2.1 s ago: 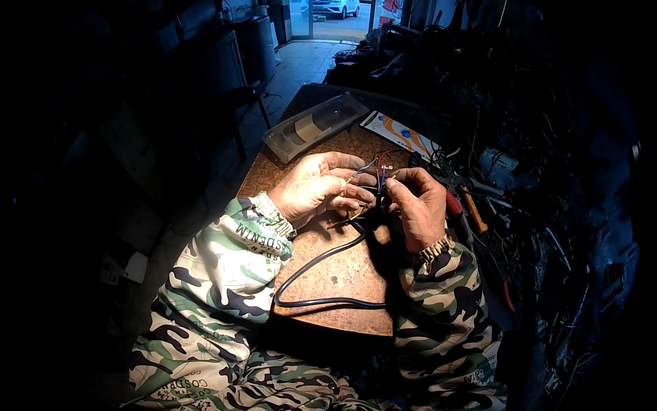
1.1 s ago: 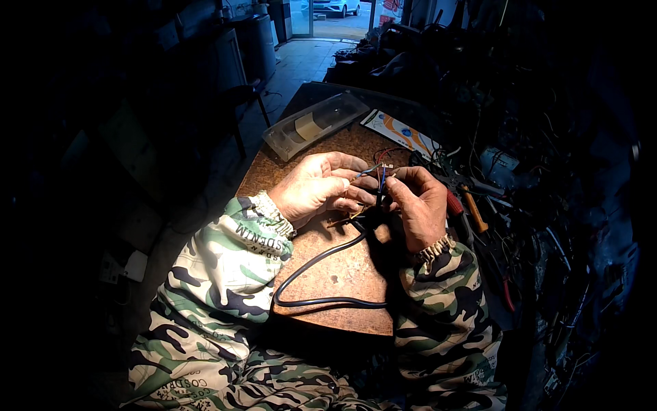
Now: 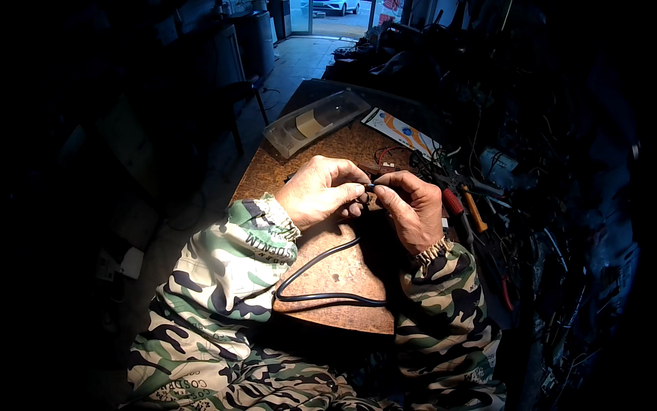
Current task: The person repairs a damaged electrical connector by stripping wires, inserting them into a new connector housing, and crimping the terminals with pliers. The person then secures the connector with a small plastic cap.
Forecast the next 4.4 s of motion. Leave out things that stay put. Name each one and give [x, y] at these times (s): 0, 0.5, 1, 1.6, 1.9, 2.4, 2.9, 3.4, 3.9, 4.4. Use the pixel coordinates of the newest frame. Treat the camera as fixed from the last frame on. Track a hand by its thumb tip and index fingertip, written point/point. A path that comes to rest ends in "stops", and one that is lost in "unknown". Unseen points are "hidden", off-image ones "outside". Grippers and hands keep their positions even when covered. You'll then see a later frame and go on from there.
black multi-core cable: [313, 260] [321, 255] [323, 254] [325, 255] [328, 256] [340, 256] [317, 259] [320, 255] [314, 258] [315, 258]
metal wire stripper pliers: hidden hidden hidden hidden [471, 173] [515, 163] [385, 160] [393, 173] [400, 177] [388, 185]
short blue-green insulated wire piece: [370, 186] [346, 135] [351, 136] [369, 156] [375, 155] [374, 143] [347, 131] [350, 133] [353, 135] [368, 148]
left hand: [362, 188]/[368, 185] [342, 151]/[344, 152] [345, 150]/[350, 152] [357, 171]/[360, 165] [364, 171]/[366, 168] [358, 153]/[361, 159] [345, 144]/[348, 157] [363, 166]/[365, 163] [346, 150]/[349, 145] [353, 166]/[359, 156]
right hand: [378, 189]/[376, 186] [501, 151]/[493, 149] [506, 228]/[512, 222] [483, 187]/[481, 182] [500, 190]/[501, 186] [530, 161]/[529, 166] [373, 207]/[379, 187] [370, 225]/[374, 173] [409, 212]/[420, 164] [403, 217]/[411, 169]

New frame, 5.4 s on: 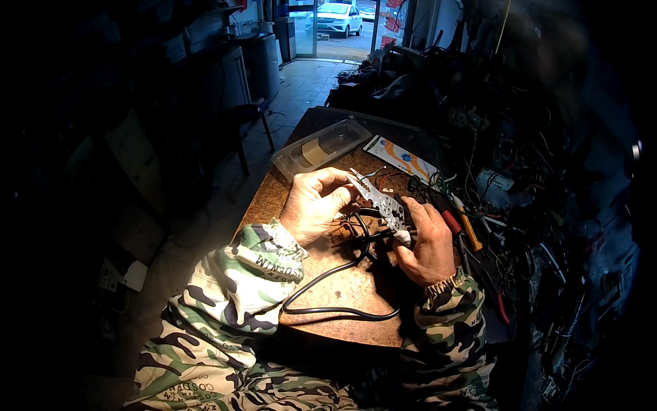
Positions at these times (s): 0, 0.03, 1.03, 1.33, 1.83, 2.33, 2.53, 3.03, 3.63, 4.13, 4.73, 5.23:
short blue-green insulated wire piece: [371, 176] [369, 175] [369, 175] [368, 174] [368, 173] [367, 174] [366, 173] [365, 173] [364, 173] [361, 179] [360, 182] [357, 175]
left hand: [353, 188]/[357, 182] [352, 188]/[356, 182] [353, 187]/[357, 181] [353, 189]/[357, 181] [353, 187]/[359, 181] [353, 187]/[359, 182] [352, 186]/[359, 181] [352, 187]/[358, 182] [351, 186]/[357, 182] [349, 191]/[354, 203] [346, 196]/[351, 204] [348, 190]/[354, 188]
right hand: [402, 240]/[409, 199] [402, 239]/[408, 199] [397, 239]/[402, 200] [397, 239]/[403, 200] [399, 239]/[404, 199] [399, 238]/[403, 199] [400, 238]/[404, 199] [401, 238]/[404, 201] [401, 238]/[404, 200] [392, 245]/[392, 213] [392, 247]/[390, 212] [391, 244]/[394, 207]

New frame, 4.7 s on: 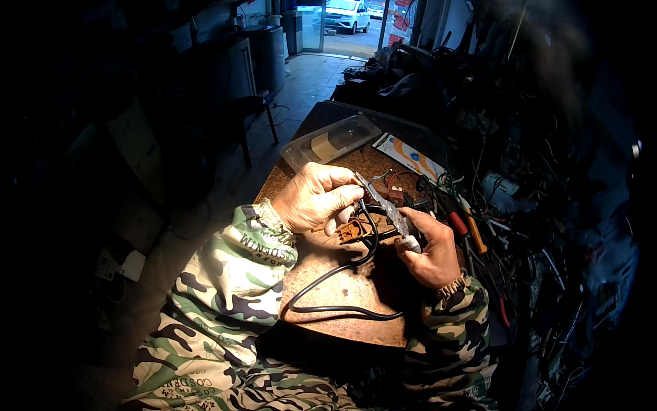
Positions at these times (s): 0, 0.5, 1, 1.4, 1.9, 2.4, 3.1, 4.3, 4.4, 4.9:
black multi-core cable: [327, 274] [328, 273] [339, 264] [333, 304] [332, 304] [332, 305] [336, 305] [341, 306] stops
metal wire stripper pliers: [396, 218] [406, 213] [441, 208] stops
short blue-green insulated wire piece: [376, 178] [374, 170] [395, 209] [391, 222] [386, 239] [387, 235] hidden [397, 225] [400, 226] [405, 230]
left hand: [361, 191]/[365, 199] [364, 185]/[370, 183] [383, 219]/[385, 210] [384, 236]/[387, 226] [381, 243]/[381, 238] [382, 241]/[380, 235] [385, 236]/[379, 236] [390, 233]/[387, 233] [392, 235]/[389, 234] [396, 242]/[395, 241]
right hand: [403, 246]/[402, 210] [402, 242]/[407, 206] [412, 219]/[417, 192] [396, 230]/[395, 219] [395, 243]/[391, 235] [392, 243]/[393, 232] [392, 240]/[399, 233] [405, 237]/[406, 221] [405, 238]/[408, 225] [409, 235]/[417, 231]

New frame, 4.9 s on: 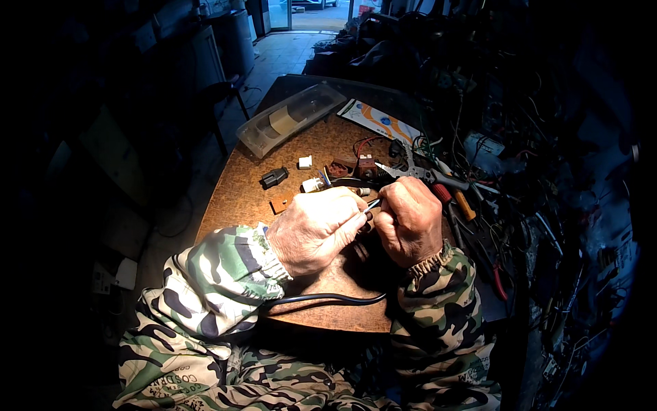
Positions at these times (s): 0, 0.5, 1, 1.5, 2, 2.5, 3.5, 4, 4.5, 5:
black multi-core cable: [313, 297] [312, 298] [317, 294] [313, 295] [314, 294] [311, 295] [312, 295] [310, 295] [310, 299] [295, 259]
short blue-green insulated wire piece: [373, 204] [373, 204] [356, 207] [355, 213] [357, 216] [359, 218] [363, 215] [358, 215] [347, 196] [334, 177]
left hand: [362, 219]/[362, 218] [364, 222]/[363, 220] [343, 217]/[346, 218] [350, 224]/[345, 221] [352, 228]/[348, 222] [353, 231]/[346, 226] [356, 228]/[354, 220] [349, 222]/[348, 217] [332, 209]/[332, 206] [328, 177]/[331, 180]
right hand: [379, 209]/[388, 204] [385, 206]/[392, 202] [450, 178]/[449, 164] [375, 222]/[368, 190] [368, 223]/[368, 209] [372, 223]/[376, 210] [374, 221]/[376, 205] [373, 220]/[375, 208] [453, 182]/[456, 161] [341, 202]/[341, 151]

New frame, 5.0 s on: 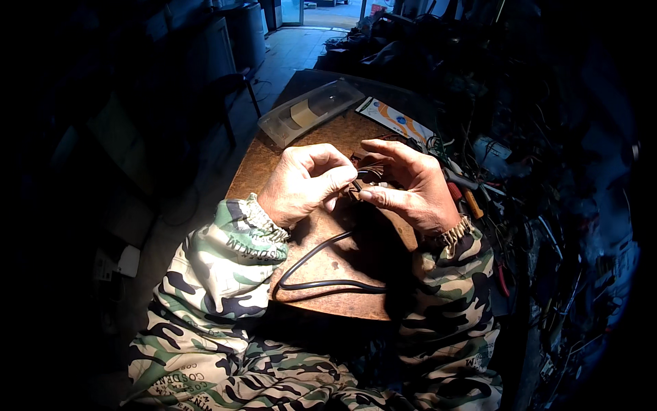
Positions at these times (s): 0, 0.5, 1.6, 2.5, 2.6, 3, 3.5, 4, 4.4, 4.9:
short blue-green insulated wire piece: [358, 171] hidden hidden [348, 167] [347, 169] [345, 166] [348, 168] [358, 175] stops
left hand: [353, 170]/[355, 173] [317, 130]/[318, 137] [331, 160]/[337, 152] [343, 170]/[347, 159] [341, 170]/[347, 160] [341, 164]/[343, 161] [341, 166]/[343, 167] [348, 175]/[351, 173] stops
right hand: [365, 195]/[365, 146] [361, 189]/[373, 184] [366, 180]/[365, 180] [362, 182]/[361, 185] [362, 183]/[361, 185] [367, 180]/[367, 182] stops

